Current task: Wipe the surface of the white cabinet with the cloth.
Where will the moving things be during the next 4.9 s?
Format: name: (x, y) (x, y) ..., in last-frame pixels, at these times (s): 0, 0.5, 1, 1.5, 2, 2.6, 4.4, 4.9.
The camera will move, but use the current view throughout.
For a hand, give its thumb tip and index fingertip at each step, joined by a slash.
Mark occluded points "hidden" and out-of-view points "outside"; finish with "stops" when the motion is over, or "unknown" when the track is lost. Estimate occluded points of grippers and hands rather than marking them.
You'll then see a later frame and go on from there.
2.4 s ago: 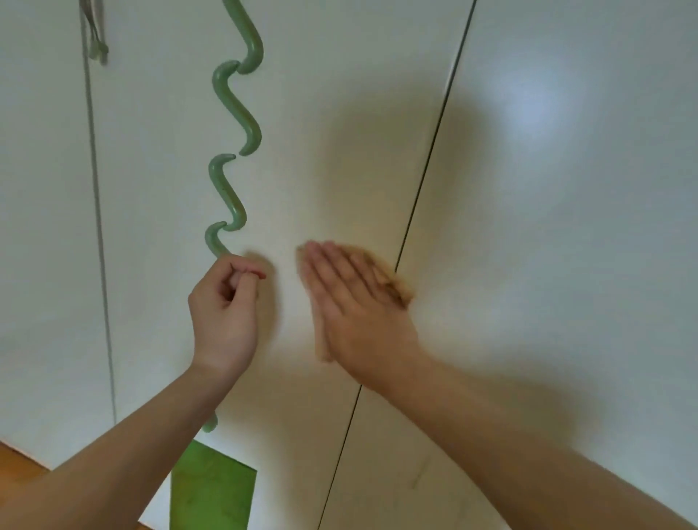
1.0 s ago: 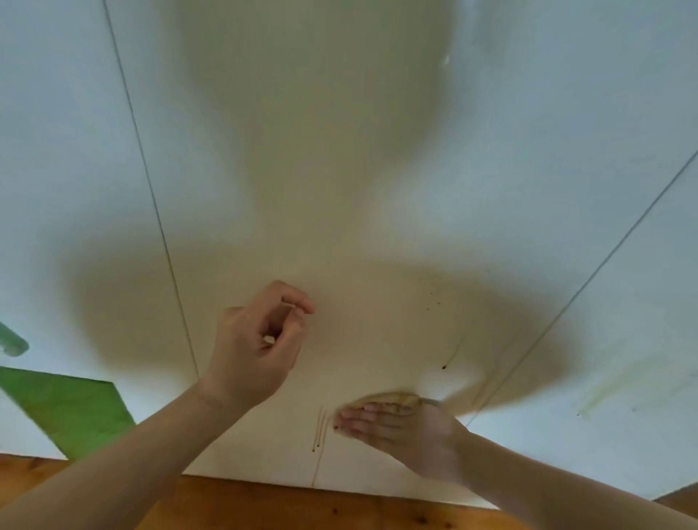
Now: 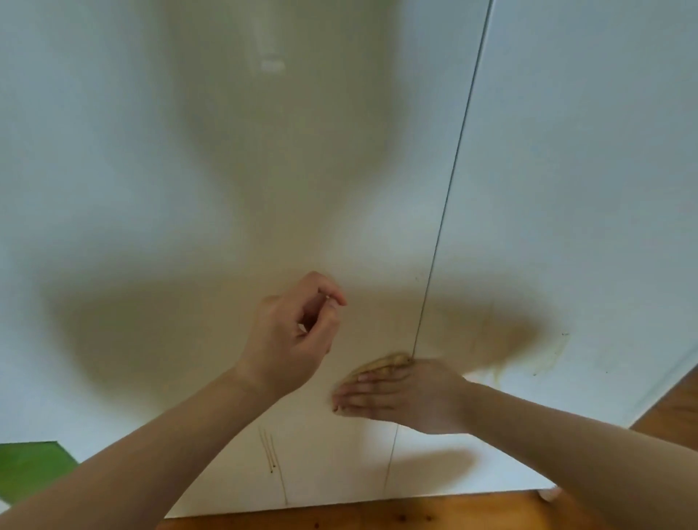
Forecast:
tan ribbed cloth: (380, 374) (453, 244) (541, 267) (609, 246) (682, 223) outside (614, 352) (500, 334)
left hand: (328, 298)/(337, 302) (371, 269)/(383, 275) (423, 289)/(431, 297) (491, 298)/(486, 307) (561, 298)/(560, 309) (610, 335)/(623, 345) (518, 428)/(530, 443) (412, 441)/(416, 459)
right hand: (389, 401)/(345, 395) (430, 262)/(417, 206) (530, 283)/(491, 254) unknown

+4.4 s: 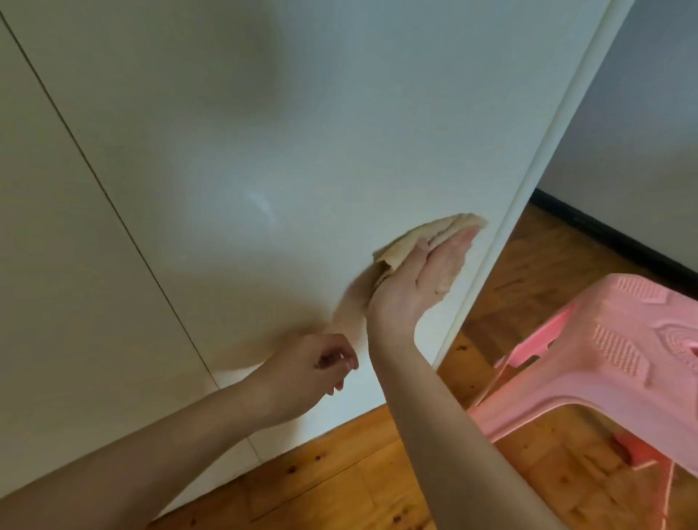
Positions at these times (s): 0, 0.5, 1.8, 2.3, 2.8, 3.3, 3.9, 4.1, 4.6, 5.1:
tan ribbed cloth: (428, 245) (279, 254) (234, 343) (255, 403) (261, 427) (131, 490) (129, 496) (237, 432) (170, 417) (215, 362)
left hand: (347, 357)/(359, 369) (219, 421)/(223, 442) (65, 471)/(113, 468) (82, 501)/(121, 493) outside outside outside outside outside outside/(123, 523)
right hand: (429, 244)/(476, 228) (252, 280)/(212, 229) (222, 392)/(148, 389) (253, 448)/(204, 457) (264, 472)/(229, 478) outside outside (255, 470)/(243, 477) (184, 456)/(136, 469) (237, 404)/(181, 412)

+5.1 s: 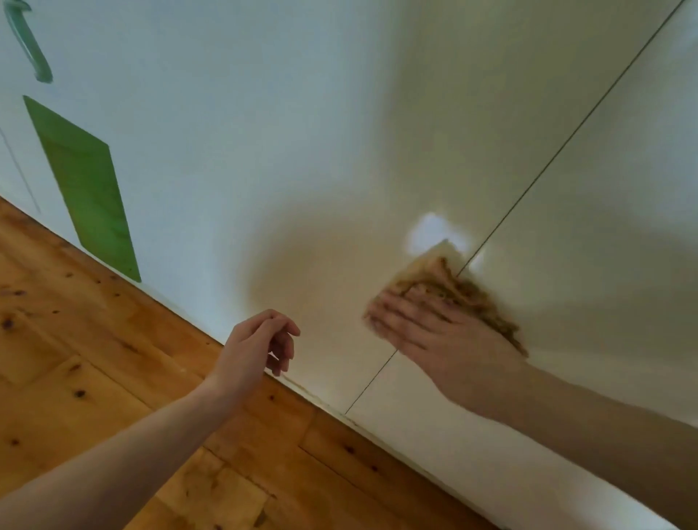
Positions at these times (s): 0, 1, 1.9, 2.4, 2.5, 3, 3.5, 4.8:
tan ribbed cloth: (442, 299) (559, 46) (373, 189) outside outside outside (208, 205) hidden
left hand: (275, 317)/(296, 338) (389, 42)/(408, 79) (292, 112)/(295, 134) (303, 105)/(306, 126) (304, 102)/(307, 122) (148, 135)/(153, 154) (120, 198)/(122, 218) outside
right hand: (428, 345)/(385, 309) (511, 93)/outside (348, 235)/(305, 187) outside outside (258, 4)/outside (185, 230)/(153, 205) unknown

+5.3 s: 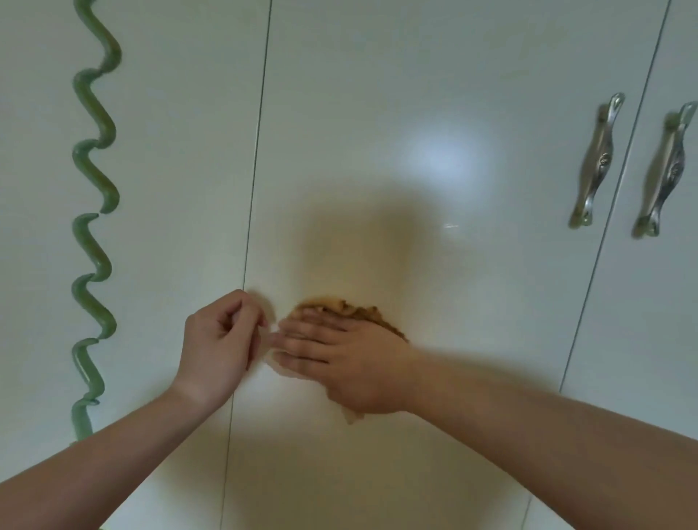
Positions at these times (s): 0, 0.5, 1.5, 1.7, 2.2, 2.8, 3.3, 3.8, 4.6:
tan ribbed cloth: (336, 339) (291, 314) outside outside outside (666, 304) outside outside outside
left hand: (250, 309)/(255, 333) (198, 249)/(203, 273) (517, 245)/(510, 302) (530, 253)/(535, 307) (666, 318)/(678, 375) (528, 294)/(540, 349) (584, 151)/(588, 213) (601, 79)/(607, 149) (593, 27)/(592, 109)
right hand: (331, 373)/(289, 343) (270, 348)/(229, 301) outside outside outside (617, 317)/(631, 253) outside outside outside

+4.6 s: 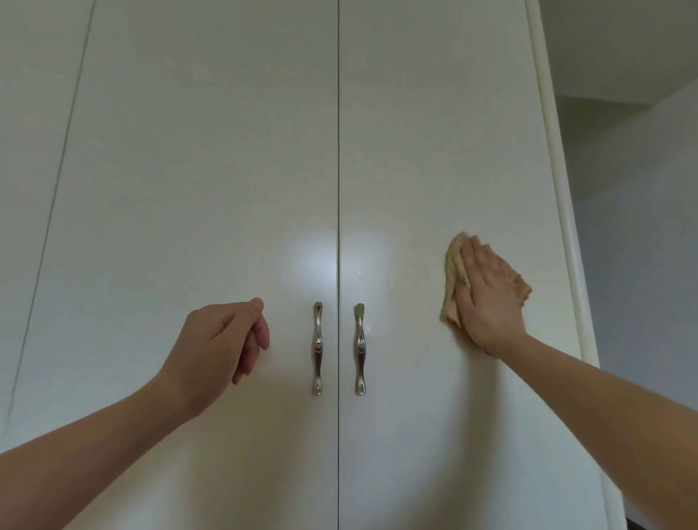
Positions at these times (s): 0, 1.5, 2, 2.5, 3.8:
tan ribbed cloth: (482, 284) (491, 524) outside outside outside
left hand: (251, 298)/(258, 348) (332, 505)/outside outside outside outside
right hand: (461, 282)/(465, 243) outside/(461, 490) outside outside (424, 514)/outside

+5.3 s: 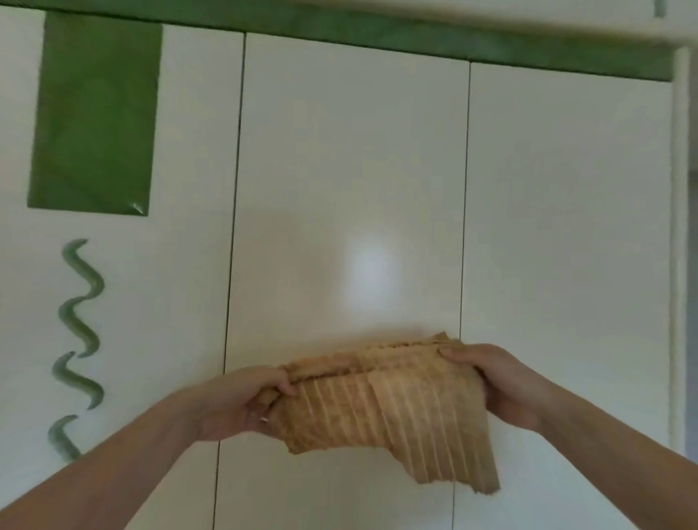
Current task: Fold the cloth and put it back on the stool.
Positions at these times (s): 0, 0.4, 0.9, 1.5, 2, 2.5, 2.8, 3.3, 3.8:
tan ribbed cloth: (387, 407) (379, 427) (443, 409) (462, 385) (422, 375) (444, 377) (586, 391) outside outside
left hand: (301, 400)/(312, 400) (282, 376)/(248, 323) (354, 382)/(355, 360) (390, 326)/(398, 336) (431, 303)/(431, 320) (431, 326)/(440, 327) (550, 340)/(556, 342) outside outside
right hand: (435, 359)/(422, 365) (459, 357)/(450, 341) (507, 357)/(497, 348) (506, 327)/(514, 337) (433, 313)/(420, 321) (495, 364)/(481, 364) (630, 352)/(610, 360) outside outside

